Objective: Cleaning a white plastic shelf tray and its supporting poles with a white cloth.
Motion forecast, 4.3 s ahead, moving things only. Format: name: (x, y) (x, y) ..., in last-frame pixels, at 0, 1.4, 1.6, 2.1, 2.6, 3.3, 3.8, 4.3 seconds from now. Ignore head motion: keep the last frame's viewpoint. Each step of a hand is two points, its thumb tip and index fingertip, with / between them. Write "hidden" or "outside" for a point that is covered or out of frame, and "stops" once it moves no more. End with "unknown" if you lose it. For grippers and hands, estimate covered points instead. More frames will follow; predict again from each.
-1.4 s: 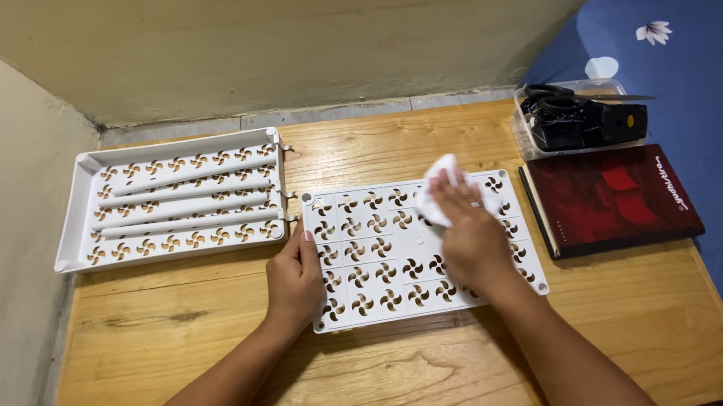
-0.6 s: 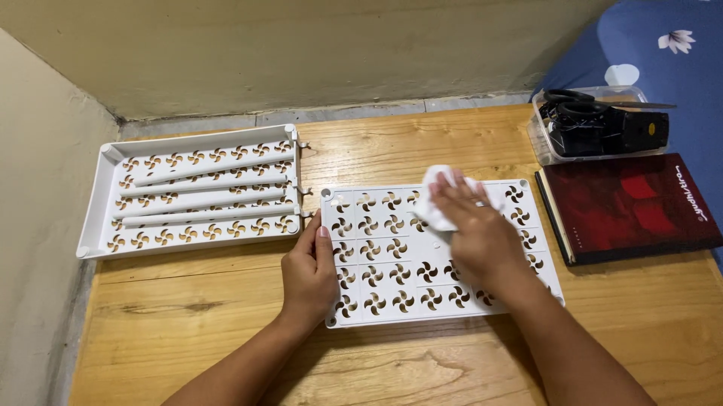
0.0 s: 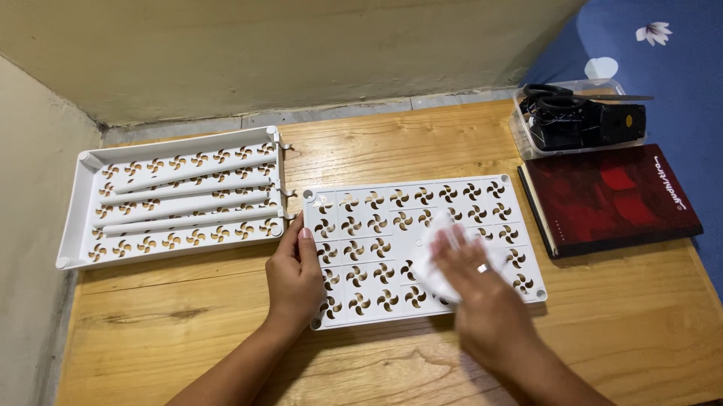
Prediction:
white plastic shelf tray: (421, 250) (418, 244) (418, 244) (421, 239) (423, 226) (423, 239) (420, 242) (413, 244)
white cloth: (450, 259) (523, 189) (541, 182) (562, 171) (540, 159) (523, 205) (517, 210) (519, 216)
left hand: (308, 232)/(306, 215) (307, 231)/(305, 214) (307, 233)/(303, 217) (319, 238)/(301, 210) (304, 254)/(281, 226) (297, 265)/(306, 258) (299, 281)/(313, 265) (302, 277)/(313, 263)
right hand: (474, 287)/(439, 240) (541, 207)/(519, 178) (557, 184)/(549, 169) (558, 190)/(550, 158) (563, 215)/(547, 200) (545, 252)/(540, 223) (529, 257)/(516, 233) (516, 230)/(518, 218)

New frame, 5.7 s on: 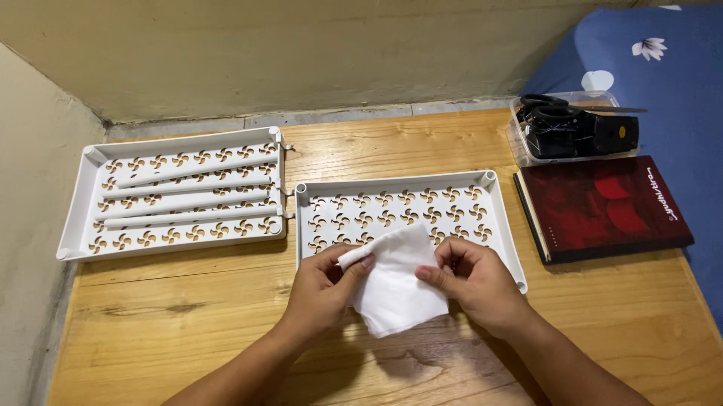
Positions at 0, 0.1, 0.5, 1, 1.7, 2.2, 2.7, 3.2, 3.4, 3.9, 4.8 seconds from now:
white cloth: (395, 279) (396, 279) (410, 257) (421, 228) (324, 244) (328, 242) (395, 210) (435, 209) (372, 218) (395, 237) (427, 255)
left hand: (370, 264)/(376, 262) (370, 264)/(376, 261) (367, 258)/(365, 231) (305, 249)/(281, 243) (307, 262)/(292, 220) (308, 255)/(297, 219) stops
right hand: (427, 276)/(433, 278) (425, 266)/(434, 272) (432, 244)/(432, 237) (402, 265)/(421, 208) (308, 297)/(310, 230) (320, 289)/(317, 236) (380, 232)/(384, 196) (407, 226)/(427, 189) (353, 248)/(364, 204) (378, 274)/(390, 218) (399, 301)/(423, 236)

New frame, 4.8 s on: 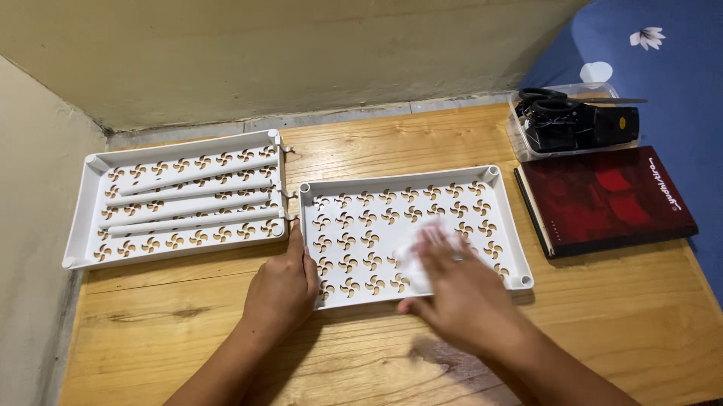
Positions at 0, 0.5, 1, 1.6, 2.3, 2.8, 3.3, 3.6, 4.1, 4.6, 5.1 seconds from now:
white cloth: (427, 255) (408, 262) (454, 204) (390, 263) (426, 233) (398, 271) (416, 254) (394, 274) (404, 276) (411, 308) (421, 319)
left hand: (309, 256)/(295, 223) (308, 257)/(293, 222) (310, 256)/(294, 222) (308, 256)/(291, 223) (333, 257)/(318, 228) (389, 285)/(375, 239) (374, 266)/(364, 258) (370, 278)/(366, 263) (359, 265)/(352, 240) (383, 301)/(386, 285) (363, 313)/(360, 294)
right hand: (400, 302)/(423, 235) (377, 333)/(394, 252) (421, 229)/(454, 181) (380, 310)/(382, 245) (424, 245)/(419, 234) (415, 270)/(405, 247) (426, 261)/(422, 251) (403, 300)/(393, 276) (421, 288)/(409, 270) (397, 314)/(401, 294) (410, 317)/(396, 296)

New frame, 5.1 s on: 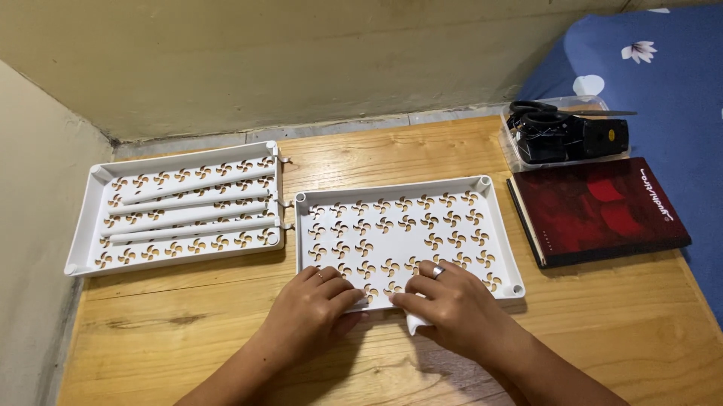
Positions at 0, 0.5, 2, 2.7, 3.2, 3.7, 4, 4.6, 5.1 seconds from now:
white plastic shelf tray: (404, 244) (407, 206) (406, 173) stops
white cloth: (417, 320) (420, 274) (409, 281) (405, 290) (406, 290) (411, 269) (430, 245) (494, 226) (435, 263)
white plastic pole: (193, 231) (193, 231) (193, 231) (190, 231) (190, 236) (238, 210) (342, 256) (419, 254) (449, 259)
left hand: (360, 314)/(358, 296) (359, 285)/(356, 264) (250, 225)/(245, 214) (204, 237)/(207, 226) (208, 236)/(205, 227) (234, 225)/(231, 217) (337, 270)/(333, 259) (340, 288)/(343, 279) (370, 298)/(373, 324)
right hand: (407, 319)/(393, 298) (405, 268)/(403, 256) (400, 339)/(403, 283) (404, 304)/(403, 288) (403, 309)/(399, 280) (414, 280)/(409, 260) (421, 267)/(436, 251) (469, 233)/(459, 227) (379, 311)/(379, 286)

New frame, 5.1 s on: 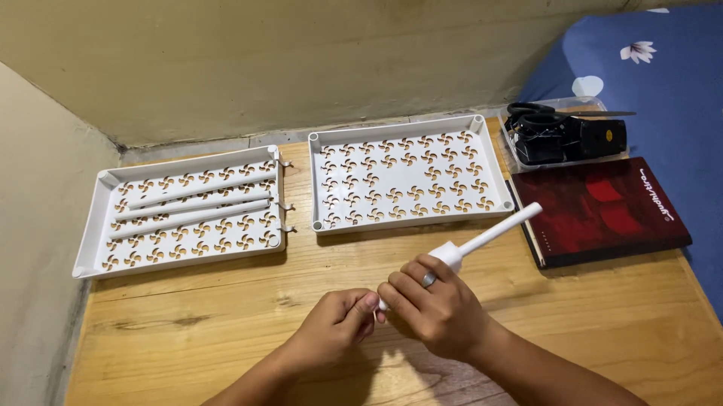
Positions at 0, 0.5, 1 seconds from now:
white cloth: (438, 262) (502, 209) (476, 233)
white plastic pole: (452, 257) (430, 244) (447, 249)
left hand: (375, 297)/(378, 323) (352, 285)/(360, 295) (361, 287)/(358, 311)
right hand: (384, 309)/(384, 284) (467, 226)/(457, 217) (425, 270)/(428, 249)

